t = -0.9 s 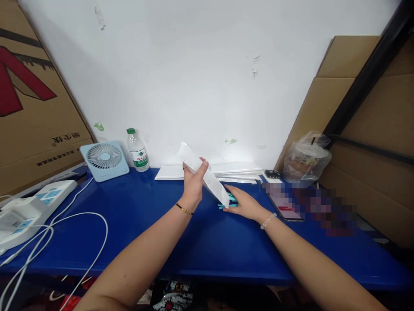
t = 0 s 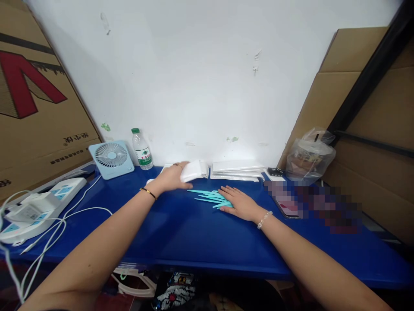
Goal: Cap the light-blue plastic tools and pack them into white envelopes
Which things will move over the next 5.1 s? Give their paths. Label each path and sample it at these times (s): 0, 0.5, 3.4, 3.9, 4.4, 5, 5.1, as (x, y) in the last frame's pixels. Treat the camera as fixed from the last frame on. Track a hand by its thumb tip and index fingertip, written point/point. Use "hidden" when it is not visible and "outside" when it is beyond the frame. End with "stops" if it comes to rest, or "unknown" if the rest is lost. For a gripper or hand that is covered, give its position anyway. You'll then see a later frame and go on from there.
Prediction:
white padded envelope: (181, 175) (162, 192) stops
left hand: (188, 179)/(186, 164) (197, 184)/(194, 178) unknown
right hand: (222, 209)/(217, 190) (242, 192)/(241, 193) unknown

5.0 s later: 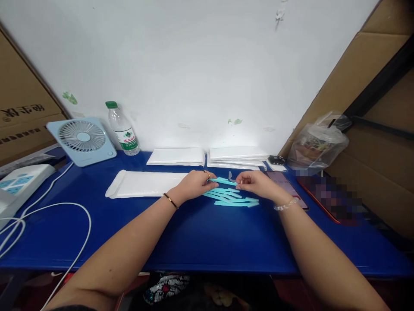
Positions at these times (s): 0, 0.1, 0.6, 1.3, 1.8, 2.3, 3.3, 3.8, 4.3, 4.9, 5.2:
light-blue plastic tool: (223, 181) (222, 183) (212, 179) hidden hidden hidden hidden hidden hidden hidden hidden
left hand: (217, 182)/(215, 183) (216, 183)/(212, 186) (206, 180)/(210, 174) (210, 176)/(207, 179) (208, 178)/(209, 177) (209, 183)/(208, 185) (208, 179)/(206, 179) (210, 193)/(206, 193) (210, 185)/(208, 185) (217, 186)/(215, 185) (214, 184)/(213, 186)
right hand: (237, 188)/(238, 188) (234, 187)/(236, 186) (235, 190)/(236, 189) (234, 180)/(235, 181) (240, 182)/(240, 183) (235, 187)/(237, 187) (233, 183)/(236, 185) (236, 187)/(235, 189) (230, 188)/(231, 190) (246, 199)/(248, 198) (235, 189)/(238, 190)

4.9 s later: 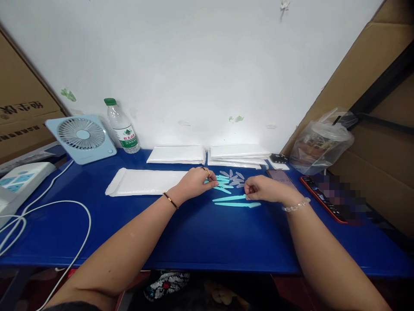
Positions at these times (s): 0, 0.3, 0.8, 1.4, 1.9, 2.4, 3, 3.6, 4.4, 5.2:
light-blue plastic tool: (237, 204) (237, 204) (235, 204) (218, 173) (215, 170) (215, 170) (219, 193) stops
light-blue plastic tool: hidden hidden hidden hidden hidden hidden hidden (216, 180) (223, 194) (226, 196)
clear plastic cap: hidden hidden hidden (242, 171) (237, 172) (233, 170) (234, 198) stops
clear plastic cap: hidden hidden hidden hidden hidden hidden (240, 182) (235, 180) (238, 205) (240, 210)
left hand: (218, 185)/(216, 184) (215, 183)/(214, 185) (215, 180)/(215, 178) (211, 173)/(211, 180) (210, 173)/(209, 178) (211, 174)/(211, 179) (215, 194)/(214, 193) (210, 185)/(208, 186) (213, 189)/(213, 185) (208, 182)/(206, 183)
right hand: (247, 198)/(249, 197) (236, 188)/(239, 189) (252, 210)/(252, 204) (244, 173)/(244, 174) (241, 170)/(239, 170) (239, 169)/(237, 172) (243, 183)/(243, 182) (239, 184)/(238, 185) (239, 188)/(238, 189) (234, 181)/(233, 183)

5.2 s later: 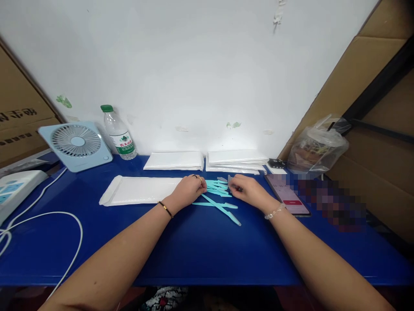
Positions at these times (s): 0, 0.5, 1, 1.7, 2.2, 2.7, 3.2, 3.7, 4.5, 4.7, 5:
light-blue plastic tool: (215, 187) (219, 183) (213, 201) hidden hidden hidden hidden hidden hidden hidden hidden
light-blue plastic tool: hidden hidden hidden (218, 196) (219, 198) (224, 203) (224, 203) (224, 203) hidden hidden hidden
left hand: (206, 189)/(205, 191) (208, 185)/(206, 185) (213, 198)/(210, 199) (213, 197)/(210, 198) (213, 199)/(211, 199) (208, 188)/(209, 184) (207, 187)/(206, 186) (208, 187)/(206, 187) (206, 189)/(205, 190) (206, 190)/(203, 192) (207, 186)/(204, 187)
right hand: (232, 188)/(232, 190) (234, 181)/(238, 181) (237, 191)/(235, 189) (235, 197)/(234, 199) (230, 199)/(228, 200) (248, 181)/(246, 182) (241, 188)/(240, 188) (233, 189)/(233, 191) (242, 182)/(240, 183) (243, 183)/(242, 184) (238, 181)/(235, 179)

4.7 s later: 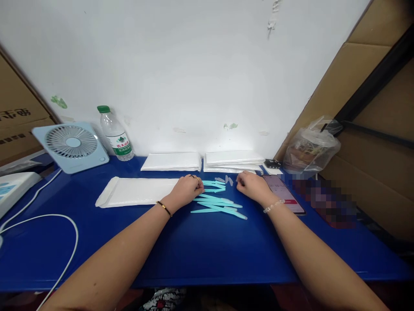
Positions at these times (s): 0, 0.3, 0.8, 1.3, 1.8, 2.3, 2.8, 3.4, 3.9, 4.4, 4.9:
clear plastic cap: (237, 181) (231, 179) (230, 182) (228, 184) (228, 184) (227, 186) (227, 193) hidden hidden hidden hidden
left hand: (204, 190)/(201, 192) (205, 186)/(202, 187) (204, 186)/(202, 187) (207, 187)/(204, 188) (207, 187)/(204, 188) (207, 188)/(204, 189) (212, 195)/(207, 196) (204, 185)/(202, 187) (203, 180)/(203, 184) (205, 181)/(204, 185) (209, 187)/(207, 190)
right hand: (241, 183)/(240, 184) (235, 180)/(232, 179) (234, 179)/(233, 183) (231, 180)/(230, 185) (231, 181)/(231, 186) (228, 182)/(228, 187) (228, 187)/(230, 194) (235, 183)/(236, 183) (235, 174)/(235, 175) (234, 173)/(234, 178) (226, 180)/(228, 186)

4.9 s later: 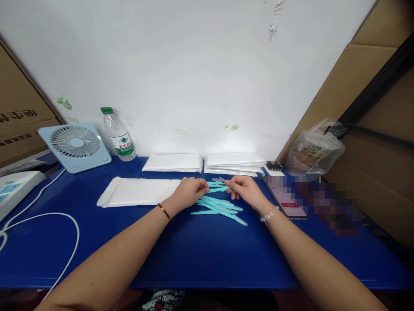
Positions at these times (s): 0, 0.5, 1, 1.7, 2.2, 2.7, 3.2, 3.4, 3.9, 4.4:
clear plastic cap: hidden (228, 183) (235, 177) (230, 177) (230, 176) (230, 177) (227, 179) (227, 178) (224, 183) hidden
left hand: (209, 188)/(207, 191) (202, 186)/(201, 186) (202, 183)/(201, 186) (203, 184)/(201, 187) (203, 184)/(201, 187) (203, 184)/(201, 187) (203, 184)/(201, 187) (202, 182)/(201, 185) (205, 191)/(204, 190) (203, 191)/(202, 192)
right hand: (226, 181)/(229, 188) (233, 185)/(229, 185) (236, 178)/(235, 175) (230, 176)/(231, 175) (232, 176)/(233, 175) (233, 176)/(233, 175) (228, 179)/(228, 178) (228, 179)/(226, 177) (225, 184)/(219, 184) (225, 182)/(214, 178)

